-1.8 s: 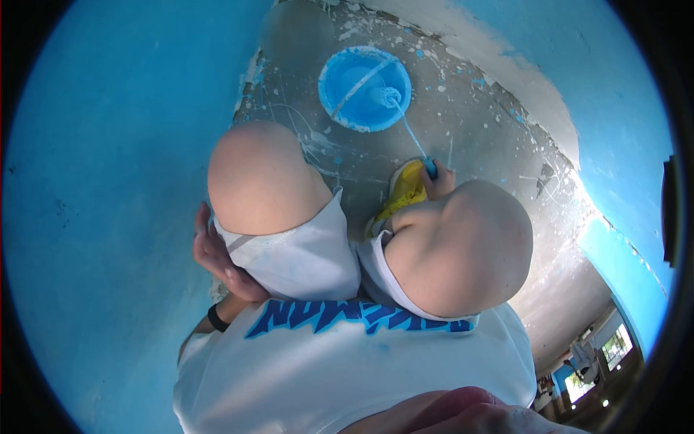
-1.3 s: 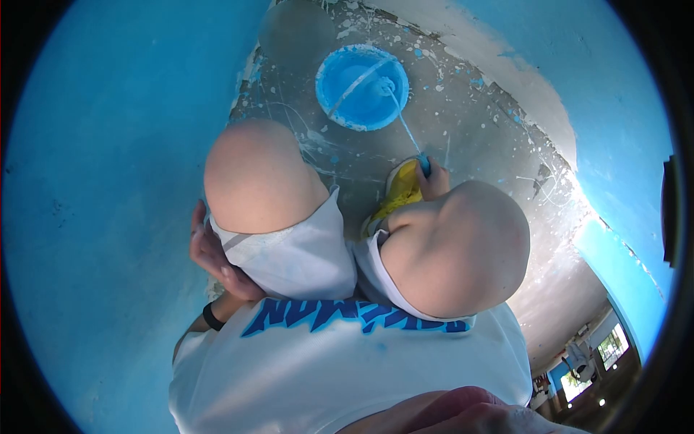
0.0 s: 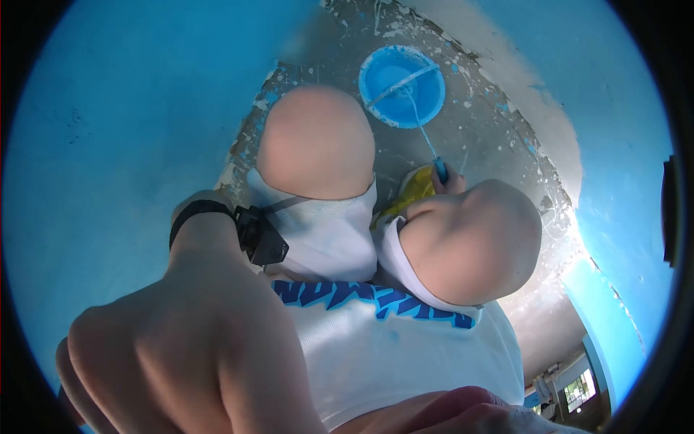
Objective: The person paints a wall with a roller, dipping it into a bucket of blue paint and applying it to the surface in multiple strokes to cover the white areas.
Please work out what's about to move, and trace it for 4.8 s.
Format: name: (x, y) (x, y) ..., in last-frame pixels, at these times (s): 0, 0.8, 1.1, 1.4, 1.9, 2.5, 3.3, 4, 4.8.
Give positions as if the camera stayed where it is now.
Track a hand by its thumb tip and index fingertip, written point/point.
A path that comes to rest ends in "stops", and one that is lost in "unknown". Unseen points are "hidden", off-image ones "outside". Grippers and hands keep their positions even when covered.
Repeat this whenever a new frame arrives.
small blue paint roller: (422, 130) (418, 130) (417, 129) (421, 130) (427, 129) (424, 133) outside (559, 147) (580, 218)
left hand: (85, 344)/(213, 342) (83, 324)/(209, 335) (95, 344)/(217, 341) (92, 328)/(215, 315) (69, 287)/(148, 264) (261, 217)/(213, 163) (255, 210)/(222, 161) (266, 202)/(240, 147) (264, 196)/(243, 137)
right hand: (435, 170)/(441, 170) (434, 170)/(441, 169) (436, 169)/(443, 169) (433, 169)/(440, 172) (440, 165)/(446, 170) (490, 185)/(491, 189) outside/(465, 9) (548, 191)/(542, 202) (567, 215)/(557, 218)

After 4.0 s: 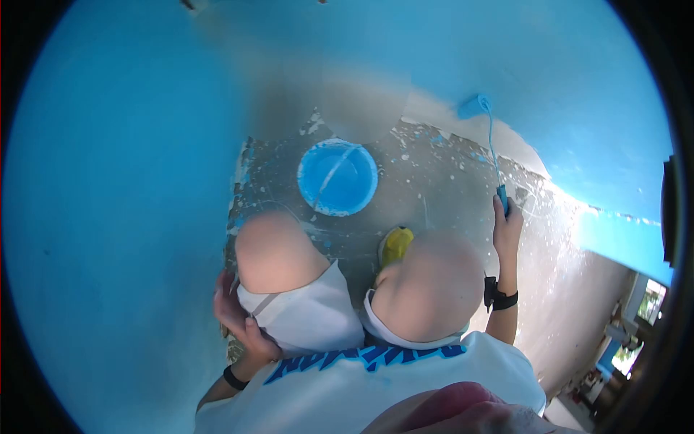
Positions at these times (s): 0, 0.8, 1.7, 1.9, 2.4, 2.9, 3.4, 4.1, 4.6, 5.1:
small blue paint roller: (492, 150) (553, 188) (534, 181) (546, 192) (559, 183) (487, 159) (526, 172) (469, 164) (473, 142) (363, 101)
left hand: (254, 320)/(222, 284) (250, 317)/(222, 276) (256, 309)/(225, 270) (255, 311)/(225, 272) (250, 310)/(221, 272) (266, 308)/(235, 268) unknown
right hand: (500, 196)/(501, 208) (541, 194)/(533, 204) (515, 190)/(506, 200) (535, 204)/(529, 211) (539, 182)/(538, 190) (454, 175)/(456, 184) (508, 169)/(508, 176) (451, 200)/(451, 209) (488, 185)/(493, 191) (398, 146)/(408, 155)

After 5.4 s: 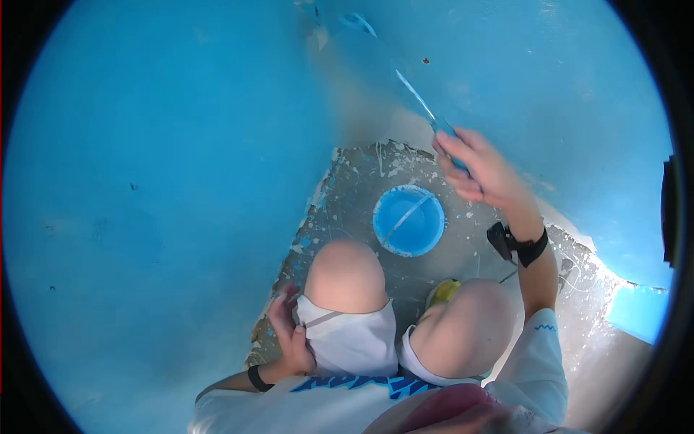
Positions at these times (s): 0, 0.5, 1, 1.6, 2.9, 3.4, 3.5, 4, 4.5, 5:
small blue paint roller: (409, 87) (390, 87) (370, 91) (431, 127) (422, 144) (429, 149) (463, 167) (516, 203) (454, 242) (432, 237)
right hand: (440, 132)/(443, 151) (415, 123)/(427, 141) (391, 117)/(405, 135) (451, 161)/(457, 178) (440, 170)/(445, 185) (447, 177)/(453, 189) (481, 199)/(483, 208) (521, 243)/(516, 256) (487, 269)/(484, 284) (445, 243)/(448, 264)

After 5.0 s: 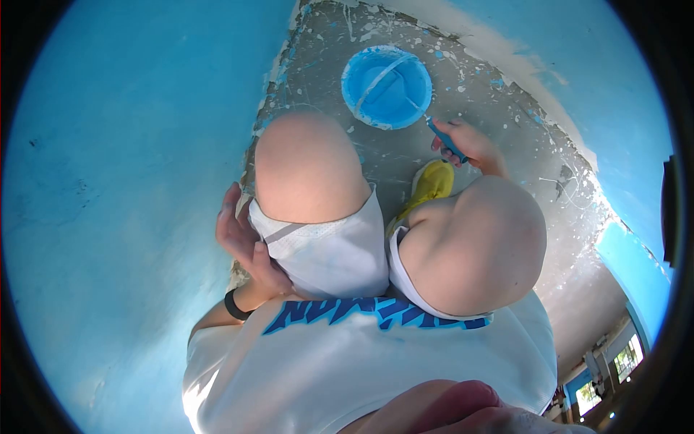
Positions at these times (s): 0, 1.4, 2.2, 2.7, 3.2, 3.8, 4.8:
small blue paint roller: (418, 109) (429, 124) stops
left hand: (262, 243)/(227, 199) (255, 235)/(224, 195) (257, 235)/(225, 193) (256, 234)/(226, 192) (256, 229)/(228, 188) stops
right hand: (435, 116)/(439, 143) (442, 162)/(450, 165) (449, 164)/(454, 166) (445, 161)/(451, 162) (445, 159)/(450, 162) (443, 157)/(449, 158) (445, 165)/(450, 165)

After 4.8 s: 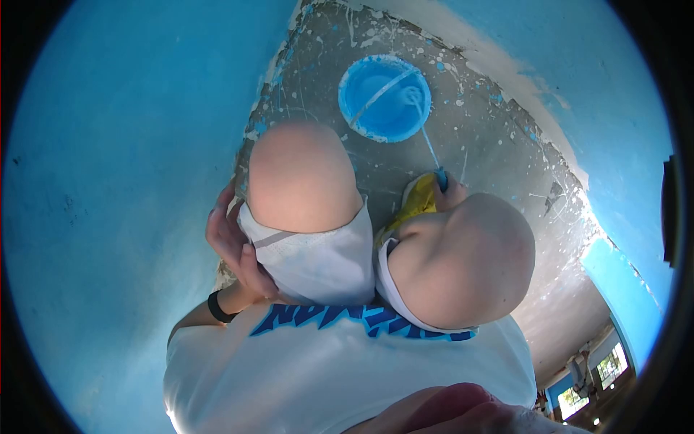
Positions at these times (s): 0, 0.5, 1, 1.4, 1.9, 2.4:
small blue paint roller: (426, 137) (427, 136) (431, 134) (436, 134) (465, 120) outside
right hand: (438, 179)/(443, 178) (436, 181)/(440, 177) (436, 177)/(441, 175) (436, 188)/(434, 187) (472, 186)/(463, 187) (425, 53)/(436, 60)

